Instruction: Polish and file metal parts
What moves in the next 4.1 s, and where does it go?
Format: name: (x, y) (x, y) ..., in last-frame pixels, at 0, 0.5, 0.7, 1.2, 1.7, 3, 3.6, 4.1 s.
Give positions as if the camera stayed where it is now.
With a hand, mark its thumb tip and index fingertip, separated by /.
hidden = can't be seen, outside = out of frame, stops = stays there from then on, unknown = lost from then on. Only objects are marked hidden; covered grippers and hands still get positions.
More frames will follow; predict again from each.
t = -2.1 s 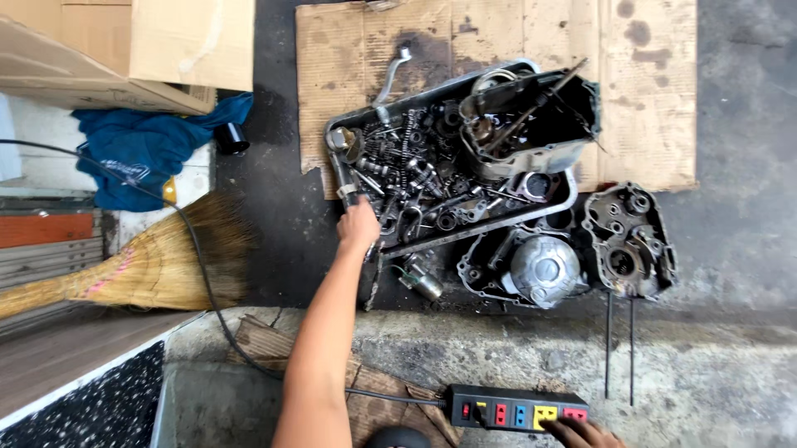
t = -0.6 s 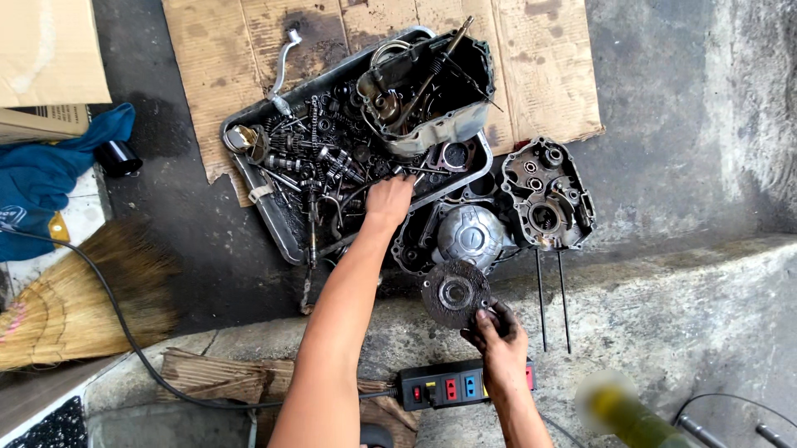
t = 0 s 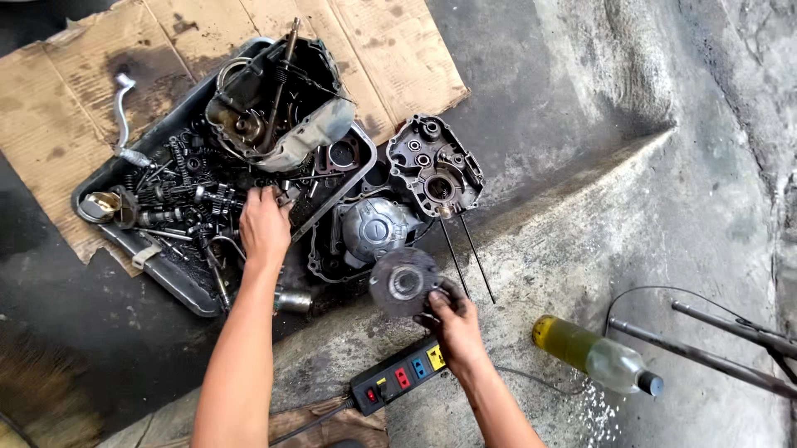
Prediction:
dark round clutch disc: (405, 283) (510, 270) (530, 267) (533, 279) stops
cut-open oily plastic container of parts: (279, 105) (279, 105) (279, 105) (273, 108) (282, 156) (199, 283) (209, 311) (259, 302)
long steel shift shaft: (281, 85) (281, 85) (281, 85) (281, 85) (281, 133) stops
left hand: (288, 204)/(272, 191) (481, 278)/(495, 255) (455, 248)/(452, 235) (239, 144)/(259, 150) (267, 205)/(261, 204) (192, 359)/(204, 350) (170, 372)/(185, 351) (189, 353)/(208, 332)
right hand: (431, 297)/(430, 282) (524, 288)/(516, 282) (540, 286)/(538, 283) (511, 314)/(536, 299) (476, 298)/(481, 281) (285, 187)/(297, 205) (242, 318)/(264, 266) (288, 377)/(341, 294)

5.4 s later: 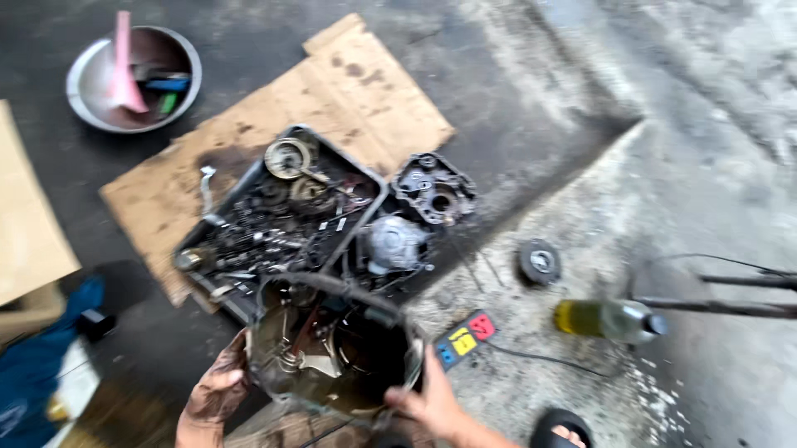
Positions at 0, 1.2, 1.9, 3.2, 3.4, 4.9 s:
cut-open oily plastic container of parts: (334, 348) (619, 246) (619, 246) (619, 246) (619, 246) hidden
round brass-toned flywheel rotor: (286, 158) (286, 158) (286, 158) (286, 158) (291, 159) (297, 189)
dull domed metal cup: (303, 141) (303, 141) (303, 141) (303, 141) (303, 141) (288, 157)
left hand: (239, 372)/(254, 328) (311, 278)/(305, 268) (288, 216)/(277, 212) (318, 171)/(318, 170) (332, 169)/(317, 165) (286, 167)/(269, 155)
right hand: (389, 391)/(404, 332) (504, 236)/(508, 229) (355, 240)/(364, 218) (365, 239)/(369, 221) stops

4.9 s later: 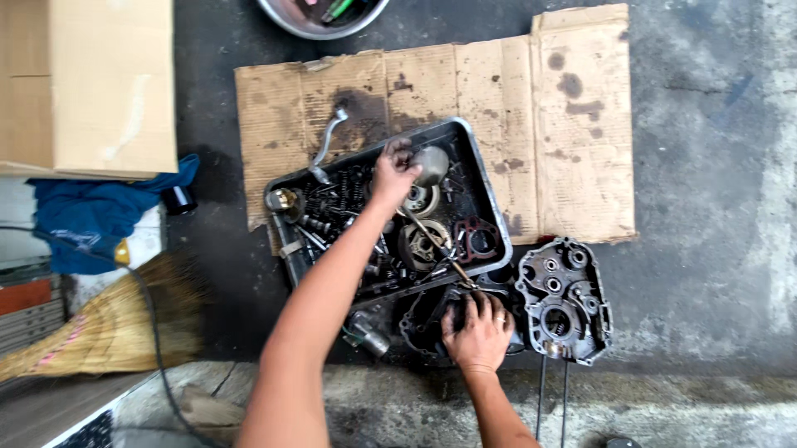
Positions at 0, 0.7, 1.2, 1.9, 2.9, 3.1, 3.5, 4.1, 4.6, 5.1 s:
dull domed metal cup: (430, 164) (272, 205) (272, 205) (299, 293) hidden hidden hidden hidden hidden hidden
left hand: (420, 167)/(411, 143) (320, 263)/(300, 255) (323, 253)/(290, 216) (289, 314)/(284, 286) (332, 282)/(318, 277) (345, 256)/(338, 239) (392, 224)/(392, 223) (388, 225)/(384, 221) (319, 251)/(319, 234) (325, 239)/(327, 234)

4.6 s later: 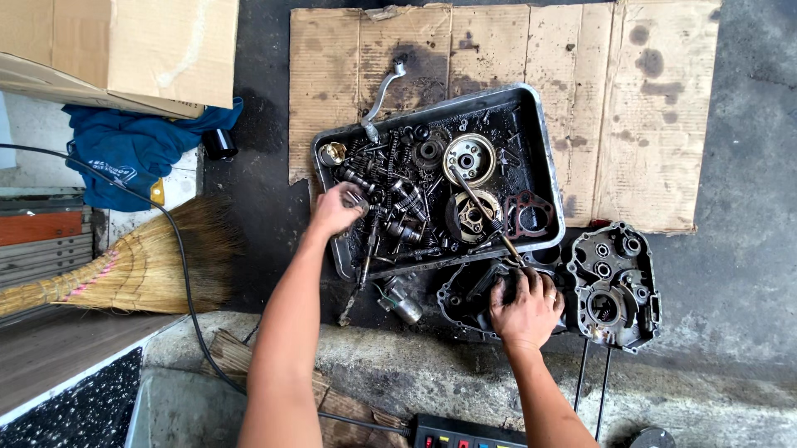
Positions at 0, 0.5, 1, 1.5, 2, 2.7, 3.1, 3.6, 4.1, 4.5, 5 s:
dull domed metal cup: hidden hidden hidden hidden hidden (632, 322) outside outside outside outside outside
left hand: (361, 211)/(362, 194) (370, 199)/(371, 195) (373, 190)/(373, 192) (362, 198)/(363, 199) (359, 208)/(357, 199) (637, 331)/(648, 310) outside outside outside outside outside
right hand: (501, 284)/(513, 272) (501, 284)/(514, 271) (502, 285)/(515, 272) (503, 285)/(514, 272) (505, 286)/(517, 274) outside/(697, 398) outside outside outside outside outside

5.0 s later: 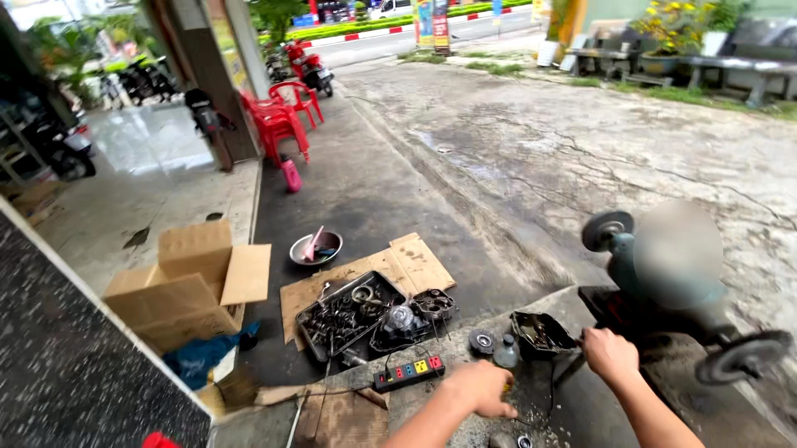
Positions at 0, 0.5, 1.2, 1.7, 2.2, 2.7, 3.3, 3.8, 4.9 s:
small round metal part: hidden hidden (666, 411) (693, 409) (695, 402) (703, 404) (703, 400) (701, 403) (696, 401)
left hand: (517, 416)/(512, 381) (538, 425)/(536, 394) (665, 416)/(660, 415) (686, 413)/(671, 407) (702, 405)/(693, 400) (711, 402)/(707, 400) (708, 404)/(706, 399) (714, 410)/(707, 401) (707, 411)/(701, 398)
right hand: (584, 341)/(588, 347) (630, 362)/(635, 374) (658, 422)/(674, 399) (696, 414)/(697, 410) (699, 413)/(695, 417) (702, 413)/(701, 418) (703, 406)/(705, 409) (701, 412)/(699, 413) (700, 410)/(694, 413)

